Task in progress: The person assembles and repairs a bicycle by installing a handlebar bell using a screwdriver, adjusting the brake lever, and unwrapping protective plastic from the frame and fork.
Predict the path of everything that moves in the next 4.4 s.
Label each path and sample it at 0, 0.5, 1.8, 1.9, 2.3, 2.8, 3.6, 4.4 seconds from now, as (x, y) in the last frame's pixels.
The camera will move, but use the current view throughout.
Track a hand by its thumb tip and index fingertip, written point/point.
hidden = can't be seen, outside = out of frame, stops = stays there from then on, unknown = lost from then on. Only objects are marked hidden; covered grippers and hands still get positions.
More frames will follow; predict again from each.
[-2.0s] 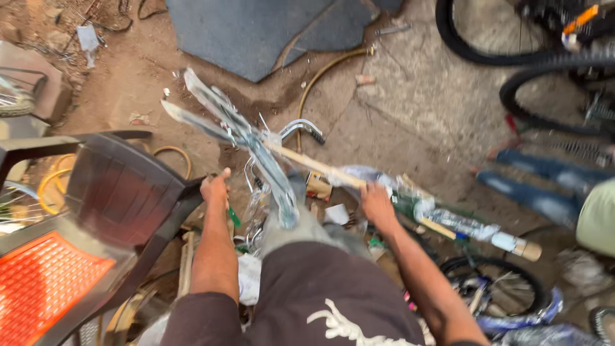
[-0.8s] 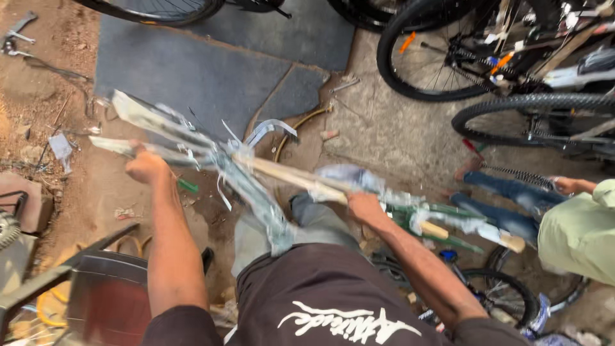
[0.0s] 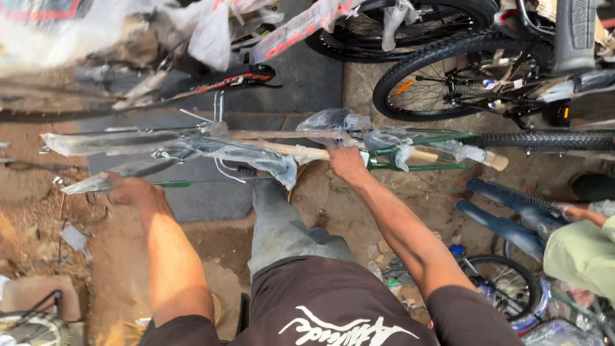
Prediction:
green bicycle frame wrapped in plastic and cardboard: (288, 149) (308, 137) (408, 151) (401, 147) (399, 129) (416, 122) (408, 126) (489, 149)
green-handled screwdriver: (171, 185) (165, 182) hidden hidden hidden hidden (408, 150) (494, 219)
red-handled screwdriver: (472, 152) (472, 152) (472, 152) (472, 152) (472, 152) (472, 152) (472, 152) (501, 282)
left hand: (102, 175)/(108, 179) (121, 167)/(114, 168) (425, 162)/(421, 157) (419, 162)/(409, 161) (402, 136)/(394, 138) (417, 129)/(408, 136) (414, 156)/(409, 155) (512, 198)/(508, 206)
right hand: (334, 155)/(333, 154) (334, 163)/(332, 155) (473, 277)/(471, 272) (482, 279)/(478, 275) (497, 230)/(494, 226) (475, 191)/(474, 190) (454, 153)/(454, 152) (484, 286)/(484, 279)

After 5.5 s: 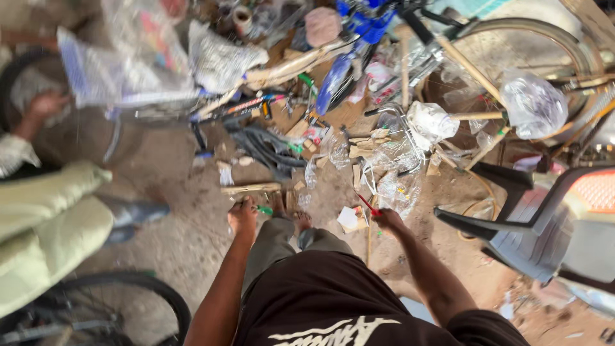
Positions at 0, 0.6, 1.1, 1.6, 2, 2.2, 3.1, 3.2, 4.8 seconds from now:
red-handled screwdriver: (368, 205) (387, 214) (399, 88) (384, 53) (382, 50) (384, 48) (387, 42) (386, 42) (356, 91)
child's bicycle with blue basket and bell: (264, 77) (264, 77) (264, 77) (268, 76) (270, 77) (269, 76) (254, 78) stops
left hand: (248, 199)/(252, 198) (264, 129)/(252, 127) (376, 33)/outside (379, 23)/outside (375, 25)/(395, 1) (375, 20)/outside (363, 20)/outside (363, 19)/outside (375, 13)/outside
right hand: (364, 214)/(370, 213) (377, 227)/(374, 221) (396, 126)/(395, 118) (374, 88)/(383, 79) (369, 84)/(378, 74) (370, 83)/(378, 72) (372, 79)/(384, 70) (371, 78)/(384, 70) (359, 107)/(361, 99)

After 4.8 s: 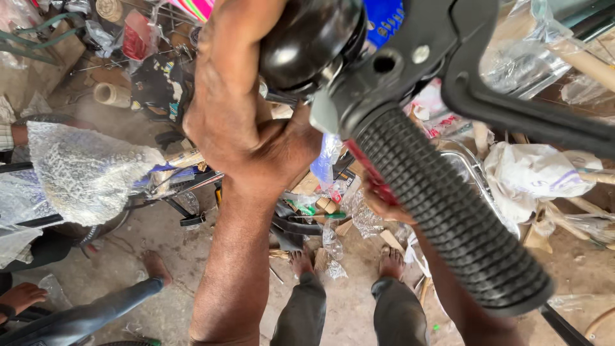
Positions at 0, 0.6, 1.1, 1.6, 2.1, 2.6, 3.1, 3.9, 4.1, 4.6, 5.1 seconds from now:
red-handled screwdriver: (365, 165) (363, 176) (356, 178) (360, 200) (345, 199) (330, 199) (382, 200) (369, 214) (361, 224) (344, 243) outside
child's bicycle with blue basket and bell: (184, 161) (179, 174) (167, 175) (161, 182) (138, 194) (135, 191) (135, 184) (134, 191) (135, 193) (116, 190) (96, 215)
left hand: (310, 85)/(263, 24) (313, 89)/(262, 40) (296, 109)/(252, 45) (288, 115)/(230, 59) (283, 161)/(201, 83) (267, 143)/(202, 85) (279, 123)/(192, 78) (277, 163)/(194, 96) (268, 168)/(187, 97) (269, 171)/(213, 148) (231, 196)/(335, 195)
right hand: (384, 171)/(385, 162) (379, 195)/(371, 177) (372, 193)/(363, 176) (378, 208)/(368, 188) (360, 214)/(344, 197) (362, 224)/(352, 202) (371, 205)/(363, 186) (352, 223)/(357, 194) (356, 233)/(347, 208) (368, 281)/(363, 270) outside

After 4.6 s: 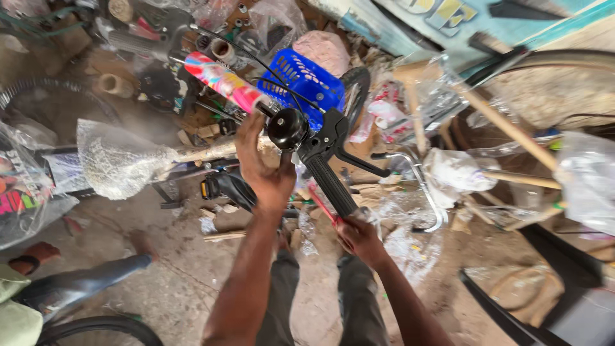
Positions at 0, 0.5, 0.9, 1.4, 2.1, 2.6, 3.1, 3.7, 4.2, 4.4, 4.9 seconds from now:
red-handled screwdriver: (324, 207) (389, 306) (399, 289) (402, 289) (438, 294) (403, 252) (327, 199) (303, 285) (289, 333) outside outside
child's bicycle with blue basket and bell: (207, 152) (198, 163) (195, 173) (184, 179) (218, 175) (205, 178) (160, 186) (184, 196) (192, 248) (183, 286) (244, 301)
left hand: (292, 148)/(275, 131) (280, 155)/(330, 157) (281, 163)/(325, 167) (308, 152)/(268, 143) (288, 167)/(328, 163) (145, 292)/(158, 290) outside outside outside (12, 307)/(5, 296) (77, 312)/(79, 296)
right hand: (338, 230)/(335, 225) (394, 317)/(396, 319) (406, 304)/(405, 304) (407, 300)/(408, 299) (440, 288)/(433, 293) (391, 210)/(388, 211) (305, 229)/(330, 215) (272, 312)/(294, 303) outside outside outside

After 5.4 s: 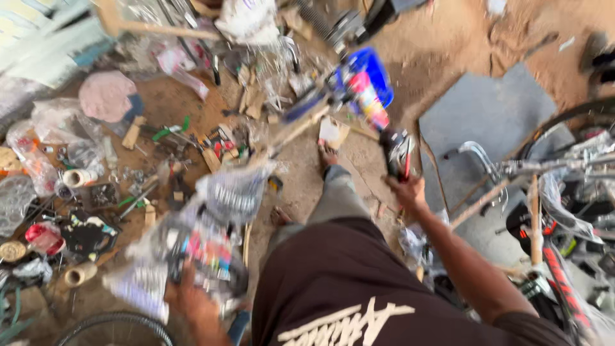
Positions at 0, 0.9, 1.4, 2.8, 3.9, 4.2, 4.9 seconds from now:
red-handled screwdriver: (406, 161) (516, 42) (567, 1) (297, 30) (111, 117) (68, 111) (112, 164)
child's bicycle with blue basket and bell: (283, 139) (384, 49) (397, 53) (380, 43) stops
left hand: (189, 262)/(182, 261) (235, 9)/(232, 20) (219, 175)/(217, 169) (240, 253)/(244, 259) (239, 264)/(245, 260) (230, 209)/(238, 209) (255, 243)/(260, 238)
right hand: (384, 183)/(388, 177) (492, 64)/(501, 77) (559, 20)/(570, 22) (311, 44)/(311, 33) (116, 104)/(112, 105) (67, 100)/(67, 96) (101, 146)/(101, 148)

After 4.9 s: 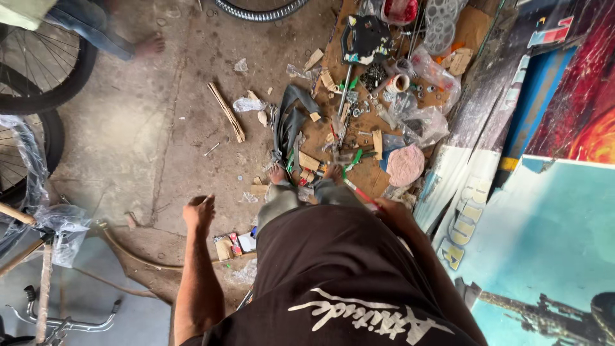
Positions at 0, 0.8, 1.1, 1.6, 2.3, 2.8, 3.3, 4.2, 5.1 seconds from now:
red-handled screwdriver: (361, 194) (391, 159) (388, 133) (365, 141) (356, 180) (326, 177) (294, 174) outside hidden
left hand: (212, 192)/(212, 195) (311, 230)/(303, 251) (331, 239)/(327, 253) (332, 248)/(327, 261) (253, 265)/(258, 270) (277, 282)/(283, 284) (329, 258)/(333, 261) (282, 210)/(274, 213) (254, 183)/(245, 185)
right hand: (374, 211)/(374, 202) (404, 163)/(401, 159) (401, 138)/(397, 135) (379, 144)/(380, 140) (365, 188)/(362, 180) (322, 163)/(317, 155) (310, 167)/(292, 170) outside outside

